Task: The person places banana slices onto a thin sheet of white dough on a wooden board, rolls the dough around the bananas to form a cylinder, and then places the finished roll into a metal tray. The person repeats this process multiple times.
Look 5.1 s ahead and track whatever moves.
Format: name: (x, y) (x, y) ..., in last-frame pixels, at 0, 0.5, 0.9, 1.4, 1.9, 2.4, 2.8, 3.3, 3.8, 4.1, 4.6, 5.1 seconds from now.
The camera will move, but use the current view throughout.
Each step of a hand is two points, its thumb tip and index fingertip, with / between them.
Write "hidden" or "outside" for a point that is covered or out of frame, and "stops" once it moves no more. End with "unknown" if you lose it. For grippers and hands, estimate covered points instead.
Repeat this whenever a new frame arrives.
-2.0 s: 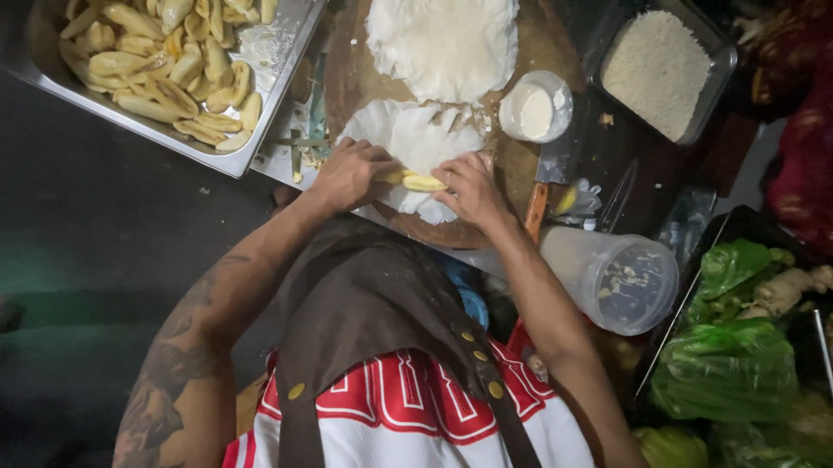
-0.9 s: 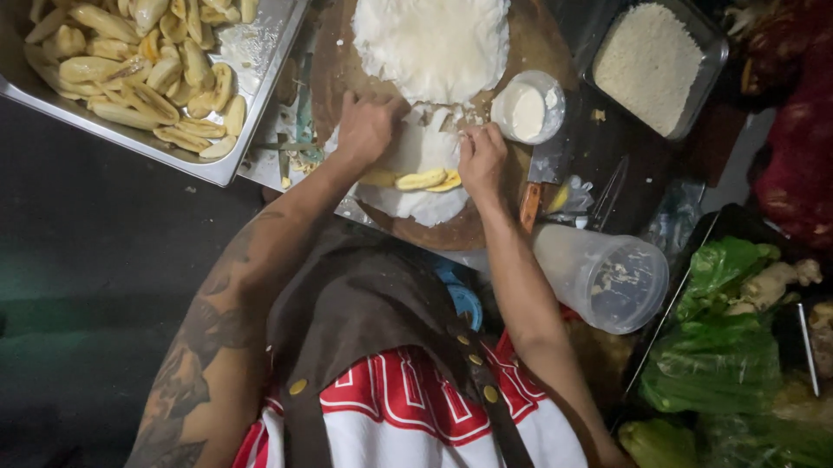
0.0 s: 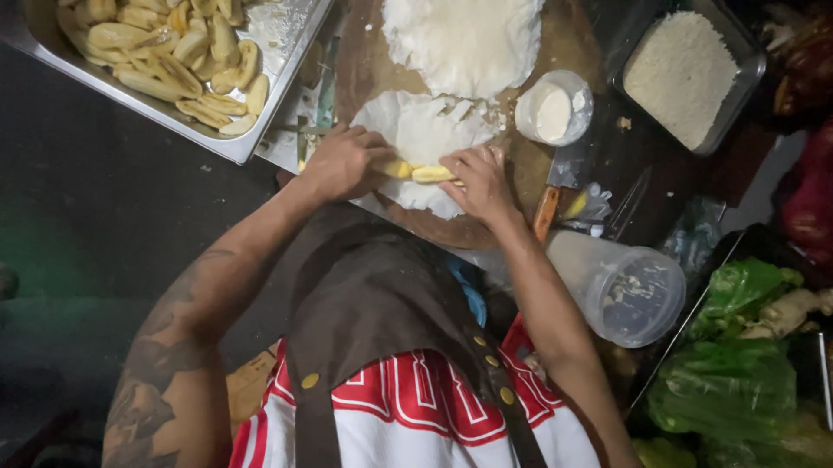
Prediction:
thin white dough wrapper: (419, 146) (423, 148) (433, 146) (436, 150) (424, 150) (430, 150) (431, 151) (427, 143) (435, 141) (433, 141) (433, 136) (436, 132)
row of banana slices: (416, 172) (429, 171) (447, 175) (443, 174) (423, 172) (431, 175) (430, 175) (425, 171) hidden hidden hidden hidden
left hand: (385, 179)/(392, 158) (400, 186)/(410, 156) (428, 183)/(433, 172) (428, 183)/(432, 168) (380, 197)/(373, 177) (410, 196)/(405, 189) (418, 191)/(411, 182) (402, 184)/(408, 172) (408, 164)/(405, 160) (412, 148)/(412, 141) (408, 142)/(409, 129) (409, 171)/(430, 156)
right hand: (438, 183)/(438, 163) (443, 193)/(463, 151) (454, 190)/(463, 169) (455, 192)/(460, 168) (435, 210)/(440, 202) (445, 205)/(447, 197) (458, 199)/(456, 189) (447, 189)/(452, 183) (461, 167)/(456, 164) (456, 152)/(454, 147) (449, 172)/(447, 166) (449, 169)/(449, 161)

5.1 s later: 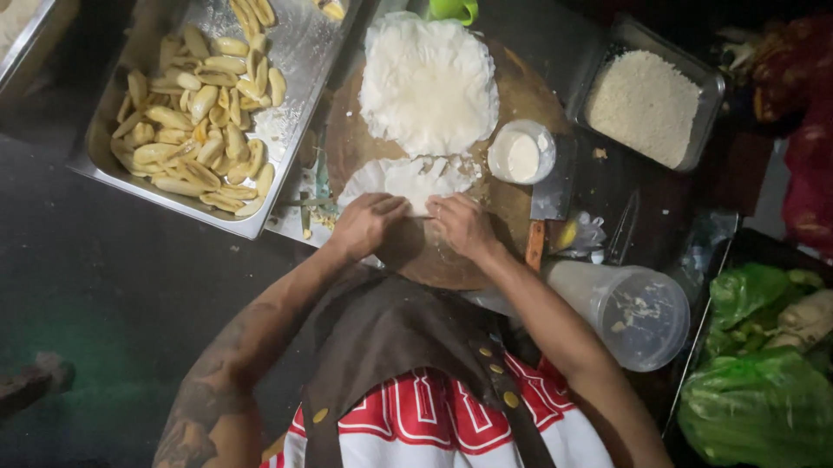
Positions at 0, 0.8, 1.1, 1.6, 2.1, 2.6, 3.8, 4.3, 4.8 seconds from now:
thin white dough wrapper: (411, 187) (415, 207) (416, 209) (415, 207) (414, 207) (414, 204) (411, 178) (413, 196) (412, 200)
left hand: (391, 224)/(408, 208) (392, 233)/(404, 220) (393, 230)/(402, 220) (391, 221)/(394, 220) (380, 213)/(381, 215) (376, 193)/(368, 208) (388, 162)/(386, 170) (391, 202)/(402, 192) (395, 204)/(402, 200)
right hand: (429, 217)/(429, 210) (432, 236)/(429, 223) (432, 237)/(429, 221) (435, 230)/(430, 217) (439, 222)/(436, 216) (443, 210)/(439, 203) (444, 176)/(438, 166) (441, 214)/(442, 208) (433, 201)/(433, 193)

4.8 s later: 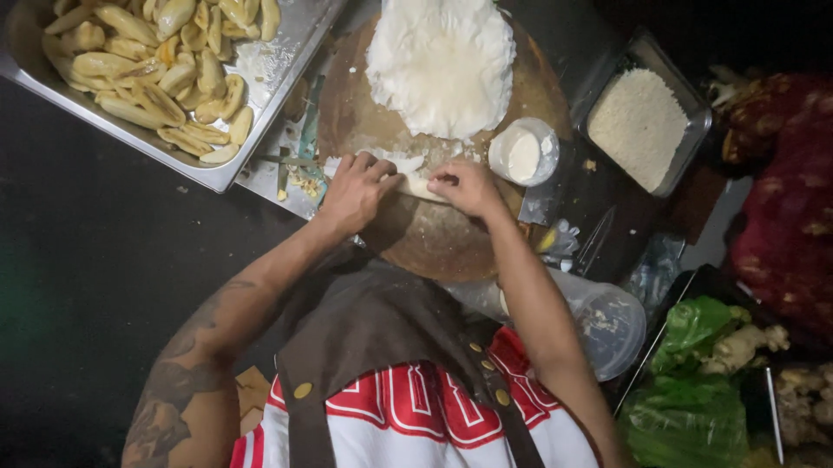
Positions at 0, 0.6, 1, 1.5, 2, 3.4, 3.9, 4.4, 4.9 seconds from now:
left hand: (393, 185)/(400, 181) (391, 190)/(398, 186) (390, 197)/(400, 189) (392, 210)/(399, 195) (389, 215)/(396, 195) stops
right hand: (430, 187)/(431, 178) (443, 172)/(446, 174) (428, 166)/(418, 164) (491, 144)/(502, 165) (494, 128)/(473, 144) (499, 143)/(503, 141) (532, 130)/(524, 144) (457, 161)/(451, 168) (441, 207)/(444, 199)

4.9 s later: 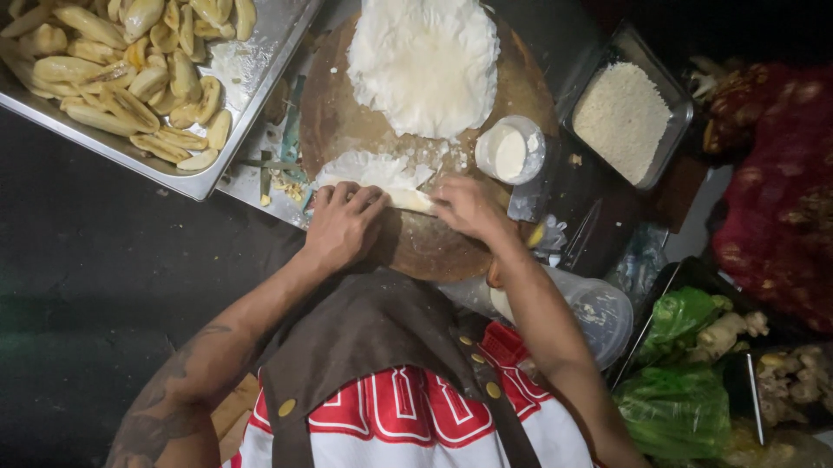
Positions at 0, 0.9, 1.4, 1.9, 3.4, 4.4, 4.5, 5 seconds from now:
thin white dough wrapper: (396, 192) (381, 184) (374, 188) (389, 189) (395, 183) (399, 170) (399, 167) (402, 153)
left hand: (379, 223)/(388, 199) (379, 225)/(385, 202) (378, 225)/(383, 203) (378, 225)/(386, 202) (377, 175)/(374, 178) (371, 165)/(380, 163) (377, 185)/(385, 173) (375, 152)/(389, 137)
right hand: (430, 209)/(433, 201) (392, 176)/(386, 173) (342, 151)/(323, 136) (439, 166)/(431, 163) (419, 185)/(418, 180) (424, 177)/(419, 178) (418, 187)/(416, 176) (421, 169)/(426, 143)

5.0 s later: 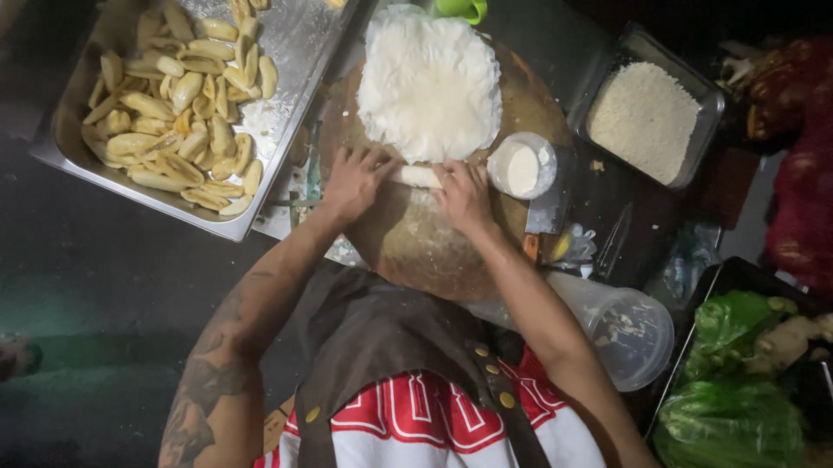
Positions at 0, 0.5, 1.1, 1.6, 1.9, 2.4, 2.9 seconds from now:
thin white dough wrapper: (411, 175) (412, 201) (422, 200) (409, 203) stops
left hand: (384, 178)/(398, 162) (375, 190)/(384, 189) (375, 198)/(387, 190) (378, 214)/(383, 193) (376, 214)/(379, 188) (375, 205)/(370, 159) (368, 214)/(361, 160)
right hand: (431, 188)/(433, 163) (446, 206)/(449, 204) (377, 228)/(380, 200) (482, 172)/(503, 148) (471, 187)/(486, 164) (353, 237)/(353, 207) (382, 231)/(369, 219)

